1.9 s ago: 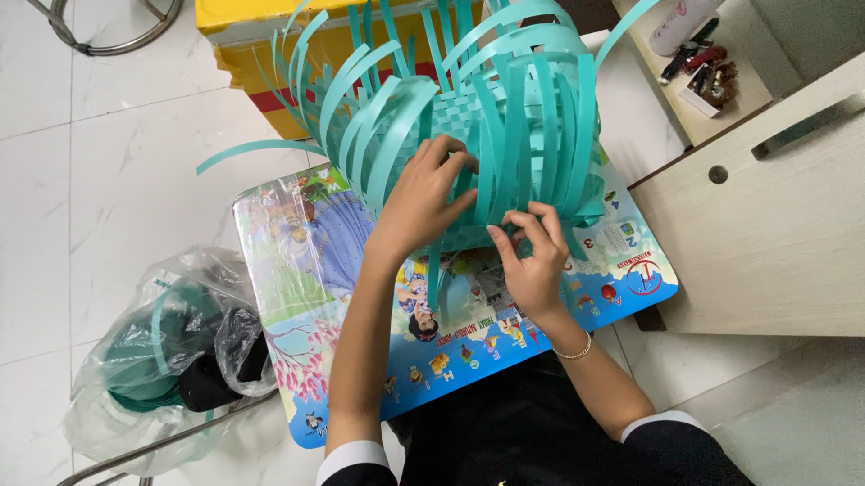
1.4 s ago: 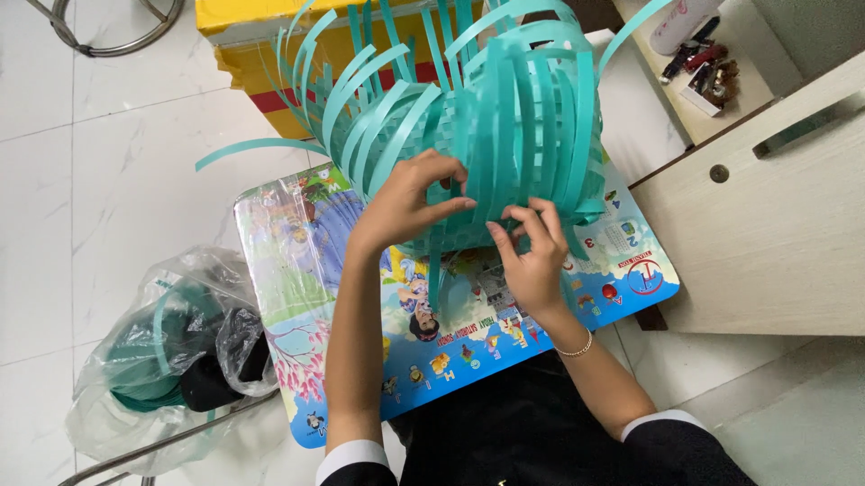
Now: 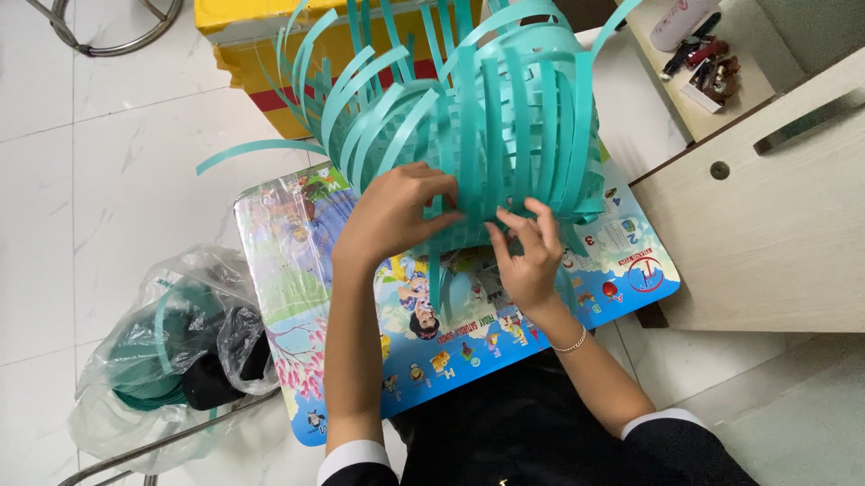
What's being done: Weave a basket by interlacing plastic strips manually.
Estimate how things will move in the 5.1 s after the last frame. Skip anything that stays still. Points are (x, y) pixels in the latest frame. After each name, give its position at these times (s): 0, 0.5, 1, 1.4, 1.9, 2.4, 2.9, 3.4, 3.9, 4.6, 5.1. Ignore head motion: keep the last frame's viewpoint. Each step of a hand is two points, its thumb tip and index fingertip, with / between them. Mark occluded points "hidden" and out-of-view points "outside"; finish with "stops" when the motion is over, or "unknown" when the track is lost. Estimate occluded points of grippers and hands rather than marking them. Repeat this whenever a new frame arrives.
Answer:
left hand: (452, 216)/(456, 206) (456, 229)/(450, 216) (460, 232)/(445, 222) (459, 233)/(445, 225) (460, 223)/(444, 218) (461, 223)/(440, 220) (463, 227)/(450, 217) (460, 223)/(456, 210) (456, 222)/(466, 207) (460, 222)/(454, 215) (463, 224)/(455, 218)
right hand: (493, 223)/(500, 218) (491, 225)/(498, 217) (584, 208)/(585, 189) (586, 221)/(584, 206) (574, 231)/(586, 220) (556, 232)/(586, 222) (558, 224)/(586, 230) (557, 222)/(583, 228) (558, 221)/(582, 221) (556, 219)/(576, 213) (555, 218)/(572, 216)

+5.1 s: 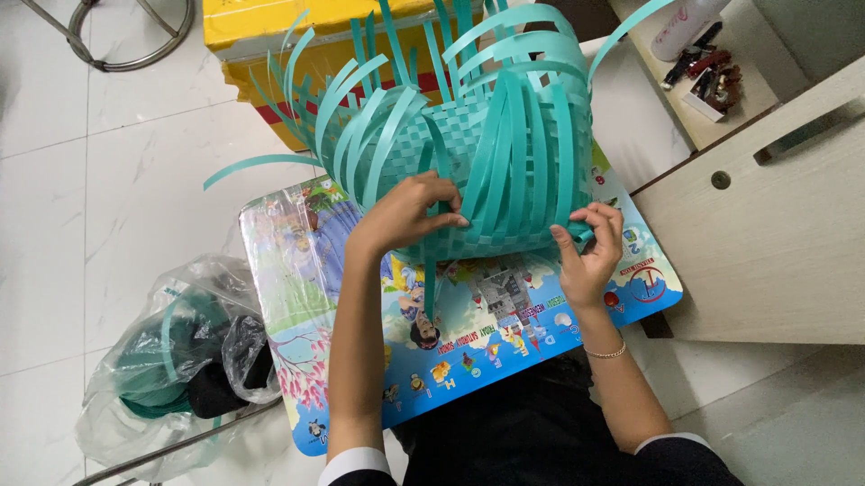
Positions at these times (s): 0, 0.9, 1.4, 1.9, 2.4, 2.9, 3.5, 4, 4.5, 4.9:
left hand: (464, 226)/(456, 220) (467, 219)/(463, 204) (462, 228)/(465, 218) (465, 220)/(476, 204) (460, 219)/(467, 209) (465, 225)/(463, 215) (463, 222)/(470, 207) (465, 219)/(474, 200) (463, 218)/(483, 190) (467, 221)/(489, 190)

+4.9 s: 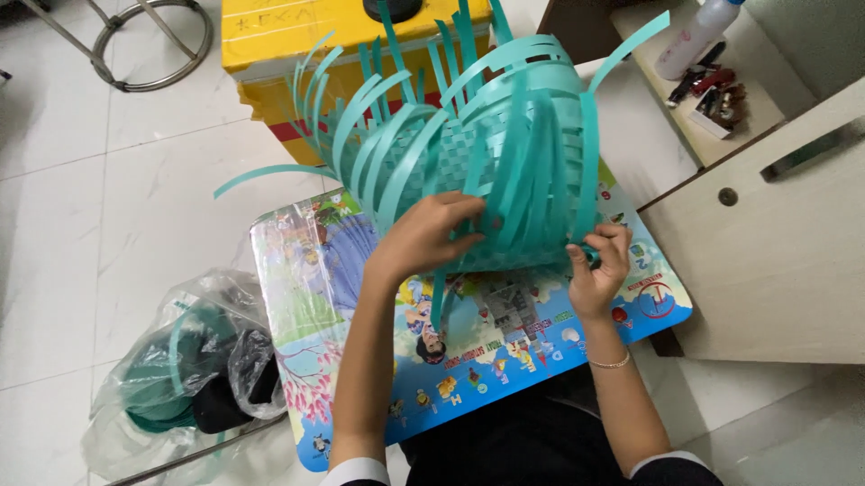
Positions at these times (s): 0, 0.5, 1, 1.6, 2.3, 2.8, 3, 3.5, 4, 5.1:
partly woven teal plastic strip basket: (474, 167) (478, 166) (473, 170) (476, 169) (466, 167) (445, 166) (446, 166) (454, 165) (453, 168) (443, 176)
left hand: (473, 238)/(494, 208) (472, 227)/(469, 218) (472, 228)/(468, 222) (469, 226)/(465, 220) (449, 237)/(465, 220) (399, 226)/(407, 209) (400, 221)/(406, 207) (401, 211)/(400, 207) (404, 217)/(401, 212) (402, 213)/(398, 214)
right hand: (569, 238)/(579, 246) (541, 246)/(556, 230) (523, 245)/(535, 239) (536, 252)/(551, 235) (587, 196)/(572, 184) (544, 202)/(543, 197) (553, 193)/(553, 191) (581, 208)/(578, 202) (566, 199)/(564, 191) (573, 173)/(543, 153)

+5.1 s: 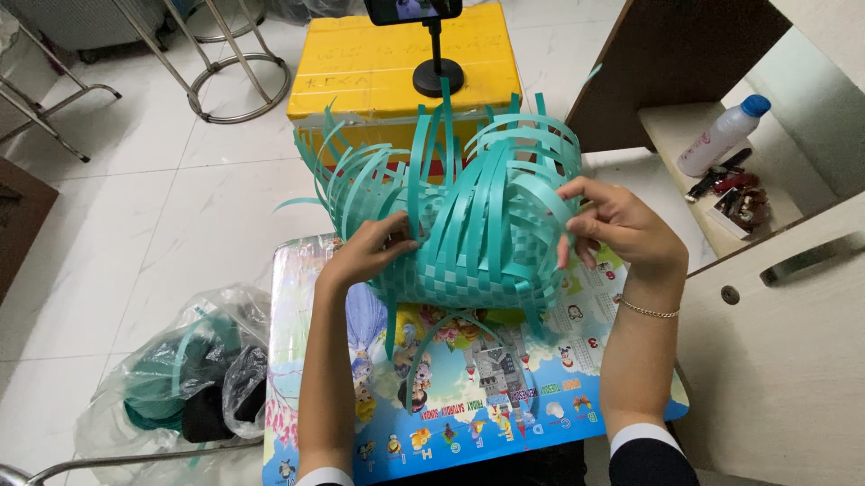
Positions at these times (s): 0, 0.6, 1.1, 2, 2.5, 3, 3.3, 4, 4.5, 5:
left hand: (414, 245)/(410, 245) (418, 246)/(414, 244) (419, 249)/(417, 242) (424, 253)/(426, 238) (425, 252)/(424, 238) (423, 251)/(424, 238) (424, 251)/(424, 237) (429, 254)/(429, 240) stops
right hand: (565, 228)/(540, 208) (561, 213)/(552, 195) (535, 194)/(530, 176) (541, 203)/(535, 194) (535, 211)/(529, 196) (523, 224)/(529, 223) (535, 224)/(514, 210) (557, 255)/(562, 248) (547, 275)/(559, 259) (556, 233)/(550, 222)

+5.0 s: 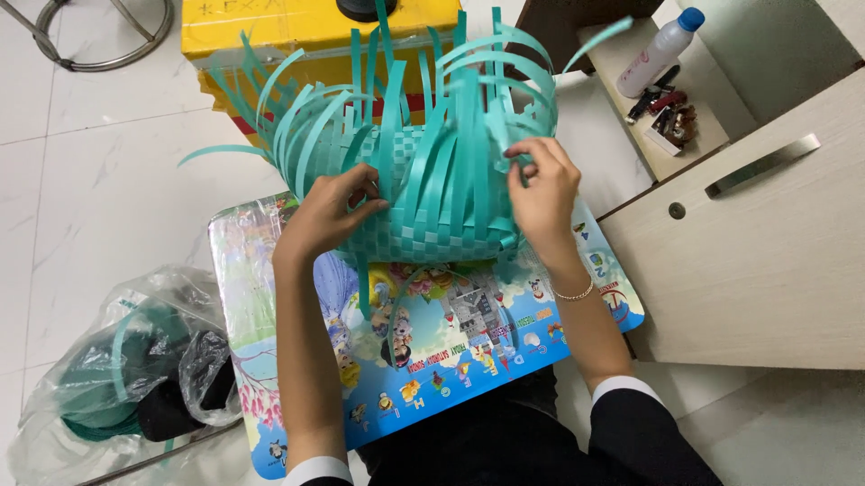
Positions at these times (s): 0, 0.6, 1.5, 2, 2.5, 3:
left hand: (382, 207)/(380, 192) (382, 208)/(380, 193) (382, 210)/(382, 194) (384, 209)/(386, 193) (388, 217)/(387, 205) (395, 219)/(398, 208)
right hand: (515, 167)/(508, 155) (496, 166)/(503, 162) (490, 199)/(503, 177) (482, 178)/(501, 185) (513, 170)/(526, 157) (493, 184)/(500, 151)

